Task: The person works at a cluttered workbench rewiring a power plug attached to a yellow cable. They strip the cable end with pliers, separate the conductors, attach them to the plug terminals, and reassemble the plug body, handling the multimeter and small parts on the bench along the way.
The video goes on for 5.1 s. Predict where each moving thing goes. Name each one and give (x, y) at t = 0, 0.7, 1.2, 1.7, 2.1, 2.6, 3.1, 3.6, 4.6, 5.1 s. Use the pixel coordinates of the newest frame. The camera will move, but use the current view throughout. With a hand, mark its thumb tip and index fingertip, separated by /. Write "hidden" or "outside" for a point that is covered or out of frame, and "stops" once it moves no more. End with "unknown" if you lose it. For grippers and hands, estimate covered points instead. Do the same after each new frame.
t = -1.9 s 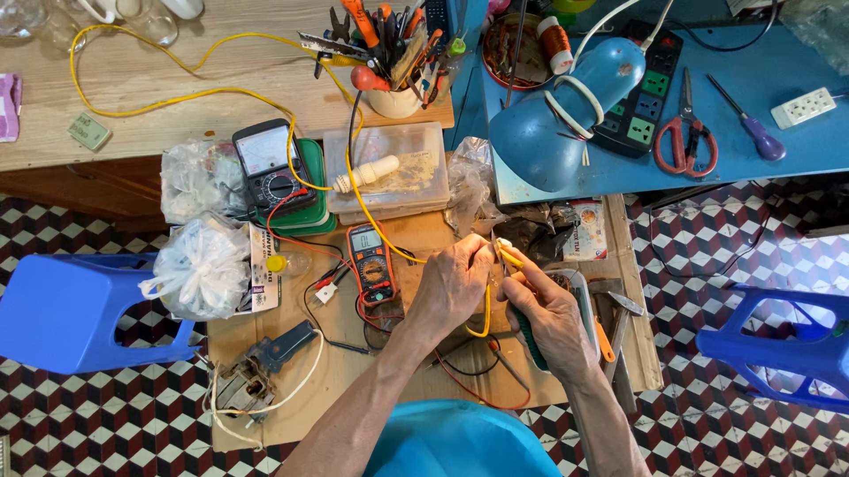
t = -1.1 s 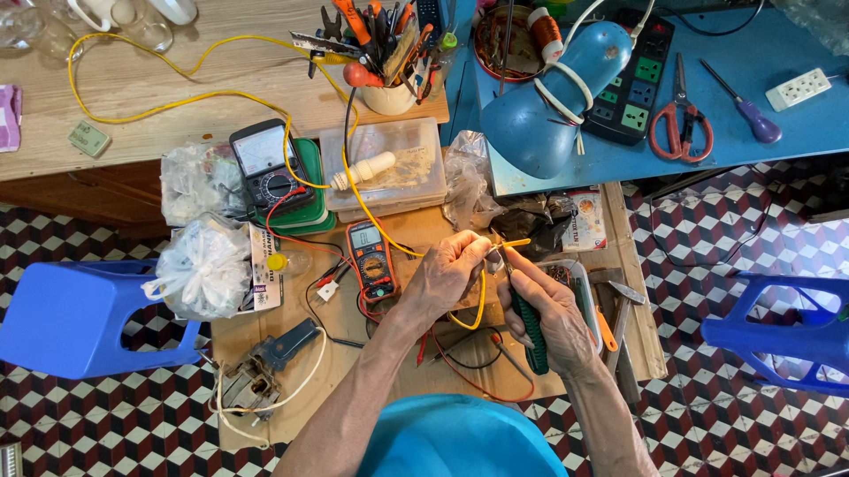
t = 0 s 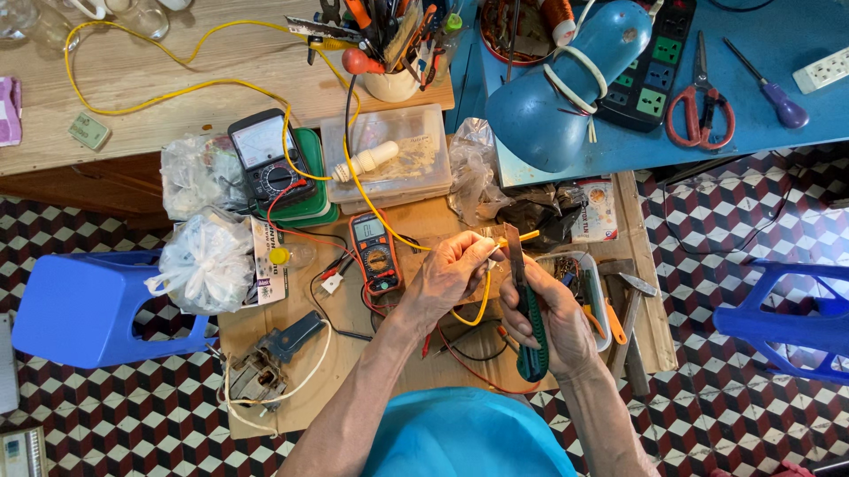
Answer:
yellow cable: (378, 216) (384, 215) (388, 201) (383, 201) (384, 201) (383, 203) (386, 200) (385, 202) (385, 204) (395, 207)
green utility knife: (528, 309) (534, 306) (542, 291) (538, 288) (532, 294) (527, 310) (552, 309) (563, 321) (546, 335) (567, 299)
left hand: (487, 241)/(499, 260) (492, 250)/(497, 260) (491, 245)/(502, 253) (494, 241)/(496, 253) (486, 243)/(490, 256) (489, 247)/(491, 255) (521, 229)/(515, 217) (532, 260)/(525, 252) (526, 280)/(521, 277) (501, 276)/(496, 268)
right hand: (535, 269)/(503, 255) (540, 268)/(512, 262) (543, 256)/(523, 267) (537, 254)/(507, 250) (530, 259)/(499, 241) (512, 280)/(503, 249) (555, 282)/(538, 253) (559, 288)/(543, 259) (539, 288)/(535, 264) (554, 305)/(573, 275)

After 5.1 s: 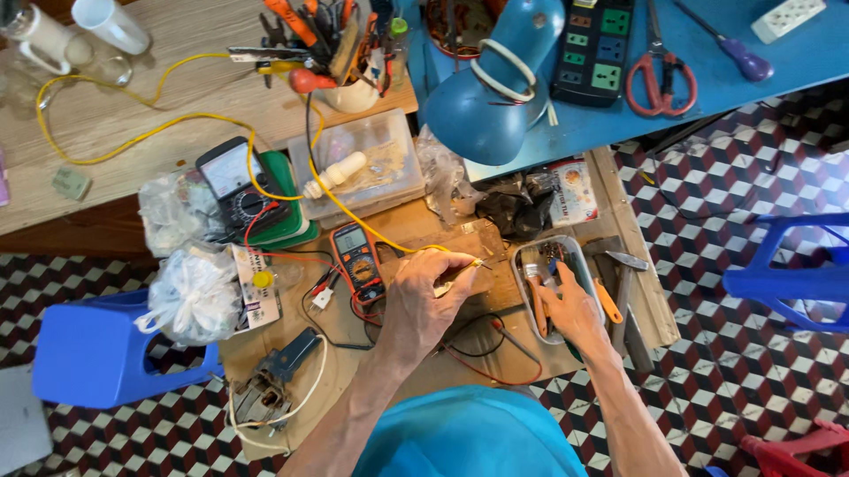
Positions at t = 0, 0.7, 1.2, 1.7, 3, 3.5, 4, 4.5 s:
yellow cable: (358, 220) (360, 238) (367, 240) (369, 238) (371, 231) (367, 229) (375, 226) (368, 218)
left hand: (472, 273)/(467, 266) (396, 302)/(395, 284) (420, 310)/(423, 302) (427, 311)/(429, 301) (422, 301)/(421, 293) (423, 308)/(421, 301) (462, 341)/(460, 337) (427, 321)/(423, 315)
right hand: (546, 292)/(562, 259) (465, 292)/(457, 279) (480, 294)/(475, 278) (478, 288)/(471, 280) (469, 275)/(478, 270) (469, 291)/(478, 286) (509, 318)/(507, 305) (538, 239)/(537, 237)

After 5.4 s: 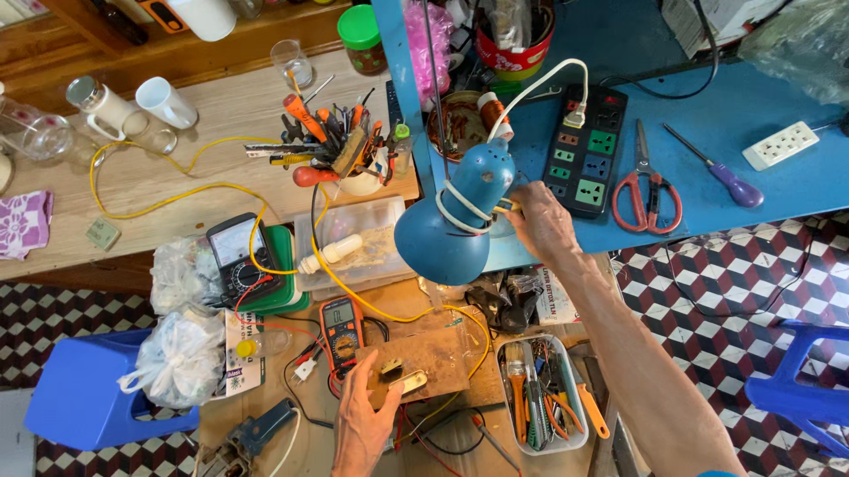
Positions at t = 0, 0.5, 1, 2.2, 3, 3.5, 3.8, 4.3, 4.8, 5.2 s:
cream slotted switch cover: (507, 205) (468, 338) (480, 373) (469, 307) (320, 382) (368, 366) (361, 353) (352, 361) (356, 408) (334, 452)
left hand: (397, 384)/(372, 350) (441, 349)/(448, 323) (468, 389)/(473, 360) (462, 325)/(471, 303) (308, 395)/(332, 381) (348, 380)/(369, 367) (348, 375)/(362, 354) (340, 384)/(353, 361) (343, 426)/(360, 405) (322, 471)/(339, 449)
right hand: (510, 215)/(511, 197) (492, 345)/(480, 344) (499, 392)/(499, 381) (470, 314)/(474, 309) (485, 394)/(478, 377) (600, 390)/(607, 369) (531, 357)/(528, 358) (476, 308)/(474, 296) (428, 336)/(416, 300) (419, 358)/(419, 320)

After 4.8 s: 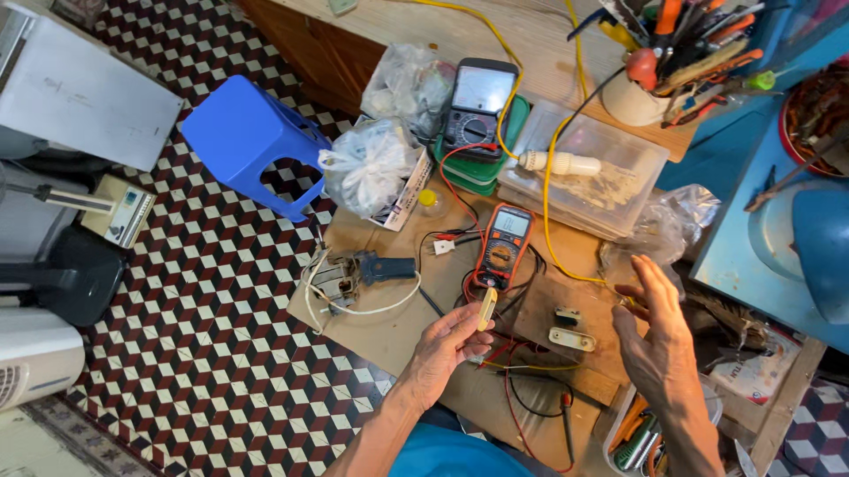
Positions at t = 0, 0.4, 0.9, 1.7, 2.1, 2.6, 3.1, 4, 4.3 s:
cream oblong switch base: (572, 339) (572, 339) (572, 339) (572, 339) (572, 339) (627, 407) (652, 418) (592, 350) (571, 332)
cream slotted switch cover: (487, 309) (434, 324) (483, 299) (482, 284) (475, 281) (484, 287) (481, 286) (477, 283) (510, 343)
brown wooden board: (577, 326) (577, 326) (573, 312) (562, 309) (564, 311) (623, 384) (642, 396) (585, 329) (564, 309)
crumpled white tissue: hidden hidden hidden hidden hidden (576, 312) (575, 309) (539, 236) (586, 320)
left hand: (473, 316)/(486, 308) (421, 333)/(435, 324) (468, 312)/(483, 302) (467, 293)/(483, 283) (458, 291)/(475, 282) (473, 291)/(488, 272) (563, 312)/(561, 294) (503, 251)/(502, 250) (546, 315)/(549, 317)
right hand: (624, 307)/(633, 265) (610, 322)/(632, 288) (625, 339)/(611, 328) (612, 339)/(607, 328) (615, 347)/(598, 335) (676, 441)/(667, 418) (689, 460)/(678, 433) (634, 378)/(621, 359) (609, 350)/(599, 336)

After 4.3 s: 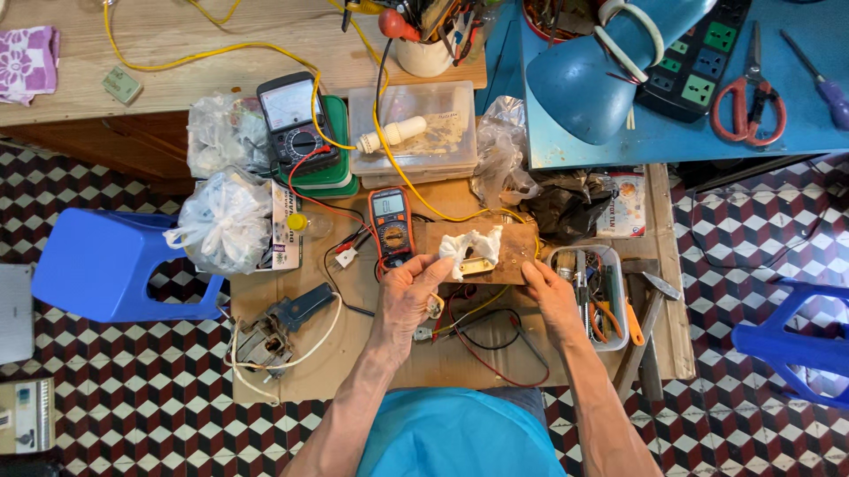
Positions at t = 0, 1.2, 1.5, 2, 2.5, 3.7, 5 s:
cream slotted switch cover: (434, 305) (550, 211) (536, 206) (532, 214) (532, 208) (522, 210) (527, 229)
crumpled white tissue: (468, 248) (562, 201) (552, 190) (532, 186) (574, 188) (570, 197) (572, 210)
left hand: (446, 264)/(454, 265) (544, 217)/(548, 198) (530, 222)/(537, 198) (520, 223)/(525, 205) (518, 207)/(531, 191) (515, 205)/(525, 193) (511, 216)/(541, 218)
right hand: (527, 264)/(516, 258) (560, 218)/(556, 211) (542, 213)/(544, 202) (543, 197)/(542, 193) (574, 207)/(575, 203) (560, 218)/(563, 199) (575, 238)/(572, 231)

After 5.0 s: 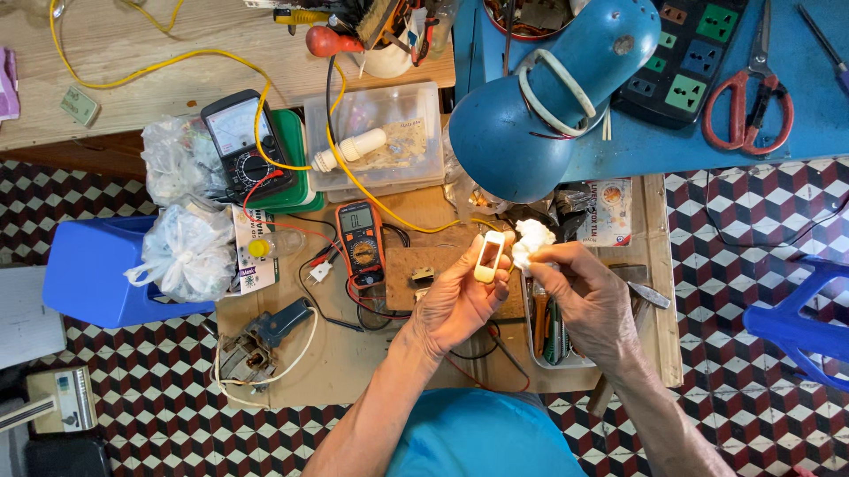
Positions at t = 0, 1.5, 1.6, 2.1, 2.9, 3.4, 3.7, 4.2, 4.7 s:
cream oblong switch base: hidden (434, 296) (434, 296) (434, 296) (434, 296) (439, 295) (444, 292) (446, 282) (419, 286)
cream slotted switch cover: (490, 256) (504, 275) (463, 256) (365, 313) (454, 332) (510, 322) (503, 330) (504, 326) (513, 311)
crumpled white tissue: (532, 241) (563, 271) (566, 294) stops
left hand: (471, 243)/(506, 241) (486, 258)/(518, 259) (441, 244)/(469, 239) (354, 305)/(368, 284) (445, 320)/(449, 300) (444, 299)/(435, 279) (443, 296)/(439, 281) (436, 274)/(446, 275) (406, 283)/(425, 281)
right hand: (536, 270)/(534, 261) (577, 263)/(565, 259) (560, 294)/(565, 279) (519, 318)/(522, 302) (465, 345)/(456, 337) (520, 337)/(510, 332) (512, 344)/(503, 339) (513, 341)/(503, 335) (520, 325)/(511, 316)

